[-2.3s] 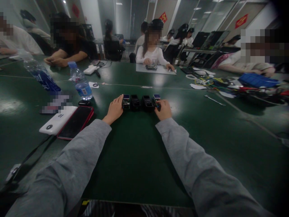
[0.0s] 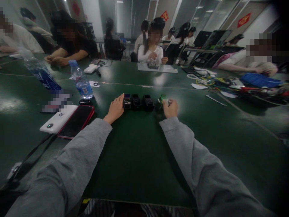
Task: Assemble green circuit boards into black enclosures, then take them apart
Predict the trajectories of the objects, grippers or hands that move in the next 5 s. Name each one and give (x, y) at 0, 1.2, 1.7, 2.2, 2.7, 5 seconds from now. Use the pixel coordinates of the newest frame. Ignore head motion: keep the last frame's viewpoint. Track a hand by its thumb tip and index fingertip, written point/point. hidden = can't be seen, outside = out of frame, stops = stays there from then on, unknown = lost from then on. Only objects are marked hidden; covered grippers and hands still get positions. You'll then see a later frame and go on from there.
green circuit board with small screen: (163, 101) hidden hidden (280, 154) hidden hidden

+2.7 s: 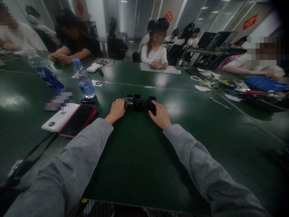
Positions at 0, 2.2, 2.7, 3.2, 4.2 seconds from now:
black plastic enclosure: (153, 104) hidden hidden hidden (148, 94)

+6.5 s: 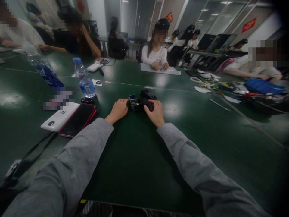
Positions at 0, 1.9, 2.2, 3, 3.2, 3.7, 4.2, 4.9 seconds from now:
green circuit board with small screen: (134, 102) (134, 102) (134, 102) (136, 103) (136, 104) (137, 103) stops

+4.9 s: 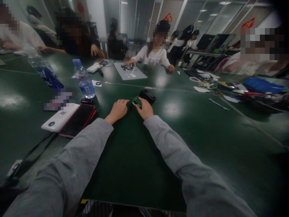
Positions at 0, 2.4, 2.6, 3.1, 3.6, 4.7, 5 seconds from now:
black plastic enclosure: hidden (227, 143) (168, 121) (138, 109) stops
green circuit board with small screen: (137, 102) (228, 136) (169, 116) (139, 105) stops
left hand: (126, 106)/(129, 101) (126, 106)/(129, 103) (126, 106)/(129, 102) (126, 106)/(129, 101) (126, 106)/(129, 103) (101, 79)/(100, 75) (113, 96)/(105, 87)
right hand: (136, 105)/(138, 97) (208, 140)/(215, 128) (168, 126)/(170, 114) (138, 114)/(142, 102) stops

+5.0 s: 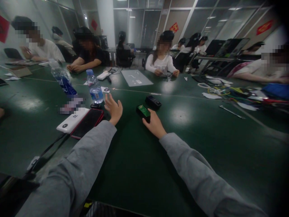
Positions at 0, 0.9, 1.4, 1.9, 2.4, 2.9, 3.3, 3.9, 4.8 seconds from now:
black plastic enclosure: (143, 114) (144, 115) (144, 114) (144, 112) (146, 111) (143, 112) (150, 108) (139, 110) (140, 111)
green circuit board with small screen: (144, 110) (144, 111) (145, 111) (141, 115) hidden hidden hidden (150, 109) (150, 109)
left hand: (119, 102)/(113, 94) (133, 112)/(133, 107) (133, 112)/(135, 106) (133, 112)/(135, 107) stops

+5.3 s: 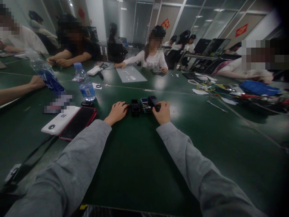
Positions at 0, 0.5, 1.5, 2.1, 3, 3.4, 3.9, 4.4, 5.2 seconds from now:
black plastic enclosure: (154, 103) (168, 95) (170, 105) (170, 105) (170, 105) (167, 105) (168, 105) (168, 104) (216, 119)
right hand: (154, 108)/(158, 104) (166, 102)/(173, 97) (144, 113)/(141, 105) (143, 111)/(142, 103) (155, 110)/(154, 104) (168, 108)/(170, 102) (171, 106)/(171, 104) (170, 106)/(171, 104) (206, 118)/(213, 112)

